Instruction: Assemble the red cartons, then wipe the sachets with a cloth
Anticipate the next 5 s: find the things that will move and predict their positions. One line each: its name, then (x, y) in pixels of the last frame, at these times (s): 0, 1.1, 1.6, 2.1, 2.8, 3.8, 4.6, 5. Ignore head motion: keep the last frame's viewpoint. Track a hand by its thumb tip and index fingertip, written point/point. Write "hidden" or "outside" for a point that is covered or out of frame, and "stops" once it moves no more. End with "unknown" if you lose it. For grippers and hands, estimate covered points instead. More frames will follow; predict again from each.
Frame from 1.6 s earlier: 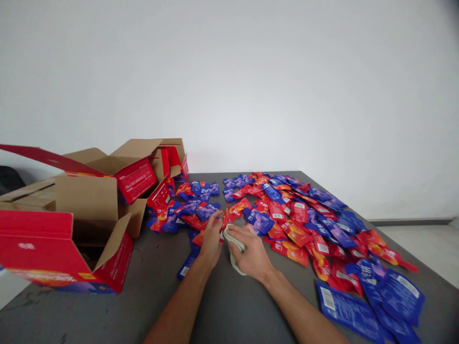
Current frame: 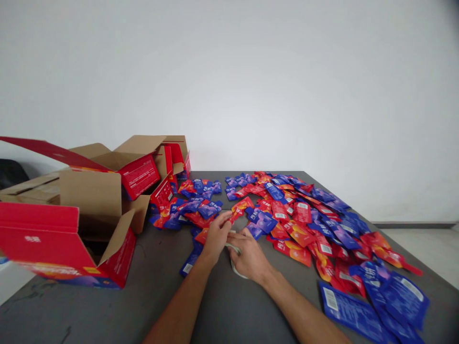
pale green cloth: (237, 262) (251, 267) (250, 266) (240, 251) (247, 236) (246, 245) (251, 237) (237, 258)
red sachet: (232, 219) (204, 231) (198, 234) stops
blue sachet: (264, 223) (239, 230) (234, 222) (230, 229) (237, 236) (233, 231) (240, 238) (236, 223)
left hand: (231, 222)/(234, 212) (229, 227)/(230, 230) (227, 221)/(229, 221) (225, 216)/(225, 210) (237, 248)/(247, 214) (231, 224)/(225, 212) (239, 226)/(245, 218) (232, 223)/(237, 213)
right hand: (232, 247)/(220, 243) (244, 243)/(242, 230) (241, 245)/(235, 231) (237, 240)/(230, 231) (247, 229)/(241, 219) (244, 231)/(241, 222) (251, 224)/(245, 217) (232, 244)/(223, 242)

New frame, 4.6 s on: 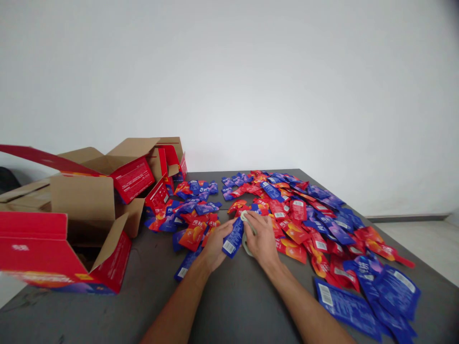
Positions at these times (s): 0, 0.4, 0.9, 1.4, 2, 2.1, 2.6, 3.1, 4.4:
pale green cloth: (246, 237) (232, 258) (251, 253) (250, 255) (233, 253) (233, 254) (243, 235) (223, 243) (230, 247)
blue sachet: (233, 238) (228, 223) (194, 224) (188, 235) stops
blue sachet: hidden hidden (231, 241) (235, 238) (226, 223) (227, 223) (233, 239) (229, 223) (231, 223)
left hand: (234, 226)/(239, 217) (227, 224)/(232, 213) (207, 226)/(210, 216) (231, 235)/(234, 227) (226, 225)/(224, 212) (228, 229)/(226, 210) (236, 245)/(242, 217) (227, 229)/(230, 213) (226, 218)/(230, 217)
right hand: (246, 224)/(240, 216) (227, 244)/(218, 243) (245, 232)/(240, 227) (245, 234)/(240, 230) (230, 242)/(221, 240) (229, 243)/(220, 242) (244, 227)/(236, 220) (228, 246)/(218, 248) (227, 244)/(218, 242)

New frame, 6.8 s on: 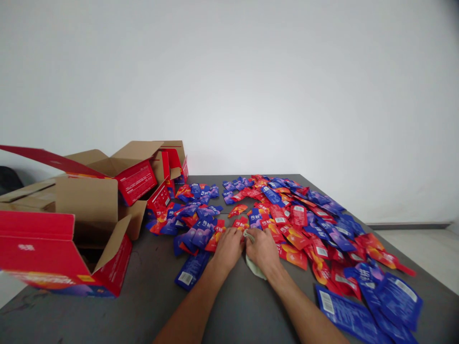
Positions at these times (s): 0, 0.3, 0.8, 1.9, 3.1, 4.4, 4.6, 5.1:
pale green cloth: (253, 262) (250, 254) (247, 262) (229, 241) (240, 244) (252, 266) stops
red sachet: (240, 225) (236, 230) (236, 244) (231, 223) (230, 240) (210, 225) (206, 229) (205, 232)
blue sachet: (255, 222) (255, 222) (255, 222) (255, 222) (255, 222) (243, 226) (235, 230) (232, 227)
left hand: (243, 241)/(246, 237) (234, 234)/(236, 222) (238, 248)/(240, 229) (226, 242)/(232, 215) (232, 225)/(237, 223) (223, 238)/(224, 232) (224, 238)/(225, 233) (232, 237)/(237, 228)
right hand: (251, 238)/(245, 235) (248, 233)/(243, 227) (242, 239)/(236, 235) (233, 249)/(222, 250) (241, 233)/(234, 227) (242, 247)/(241, 234) (242, 244)/(239, 237) (240, 243)/(238, 233)

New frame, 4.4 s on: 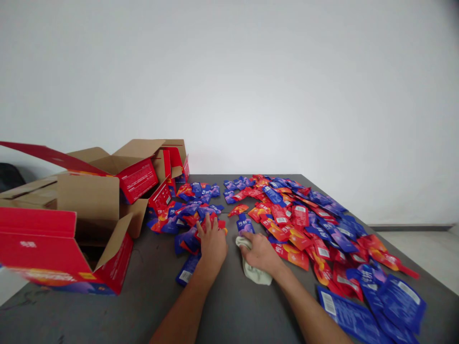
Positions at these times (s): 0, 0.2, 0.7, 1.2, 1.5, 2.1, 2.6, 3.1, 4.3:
pale green cloth: (253, 266) (255, 266) (253, 266) (245, 268) (242, 249) (244, 244) (242, 258) (246, 252) (247, 270)
blue sachet: (245, 226) (237, 229) (235, 226) (235, 222) (229, 230) (236, 237) (230, 230) (227, 232) (235, 231)
left hand: (224, 238)/(225, 232) (225, 237)/(226, 232) (233, 236)/(238, 227) (233, 227)/(235, 223) (227, 220)/(227, 215) (239, 230)/(241, 219) (233, 228)/(231, 222) (229, 226)/(222, 215) (235, 230)/(240, 220)
right hand: (243, 246)/(242, 234) (243, 244)/(240, 236) (242, 242)/(239, 232) (232, 252)/(227, 231) (238, 241)/(233, 232) (244, 233)/(237, 223) (239, 240)/(232, 235) (243, 234)/(240, 227) (240, 246)/(231, 243)

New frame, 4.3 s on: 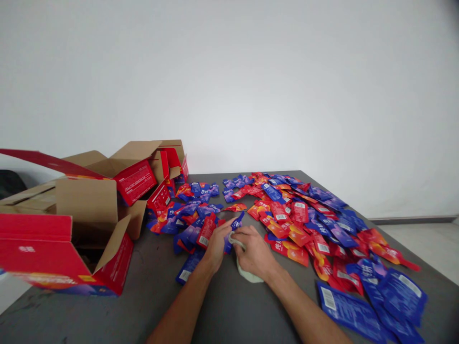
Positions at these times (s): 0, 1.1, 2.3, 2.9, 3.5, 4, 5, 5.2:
pale green cloth: (246, 268) (263, 248) (263, 248) (263, 252) (261, 253) (243, 251) (241, 260) (244, 252)
blue sachet: (234, 229) (203, 226) (185, 224) stops
heap of red and blue sachets: (196, 235) (192, 231) (174, 224) (179, 224) stops
red sachet: (235, 207) (235, 207) (235, 207) (238, 208) (242, 214) (230, 222) stops
left hand: (233, 229)/(238, 218) (207, 256)/(210, 237) (207, 230)/(212, 220) (233, 219)/(236, 212) (237, 219)/(237, 214) (234, 229)/(232, 220) (231, 231)/(233, 216) (232, 227)/(228, 214)
right hand: (238, 244)/(230, 242) (215, 257)/(211, 232) (218, 242)/(213, 224) (242, 242)/(246, 231) (249, 244)/(247, 233) (241, 234)/(234, 224) (236, 240)/(226, 236) (241, 235)/(234, 226)

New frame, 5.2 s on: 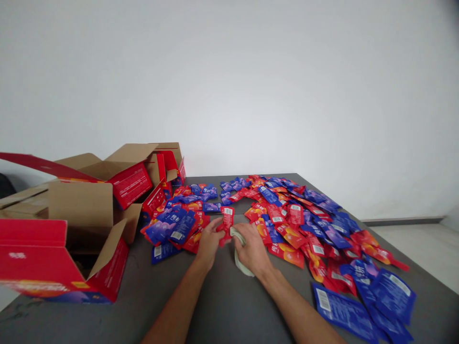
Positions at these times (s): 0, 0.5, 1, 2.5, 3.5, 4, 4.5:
pale green cloth: (240, 254) (243, 248) (242, 247) (257, 257) (246, 265) (240, 265) (239, 259)
red sachet: (226, 225) (229, 228) hidden (198, 221) (191, 227) stops
red sachet: (261, 230) (261, 230) hidden (256, 225) (235, 223) (228, 231) (232, 232)
left hand: (228, 230)/(225, 216) (230, 234)/(233, 225) unknown
right hand: (238, 238)/(231, 229) (243, 230)/(240, 222) (241, 229)/(240, 221) (253, 232)/(257, 222) (236, 238)/(236, 228) (235, 239)/(229, 234) (236, 237)/(228, 232)

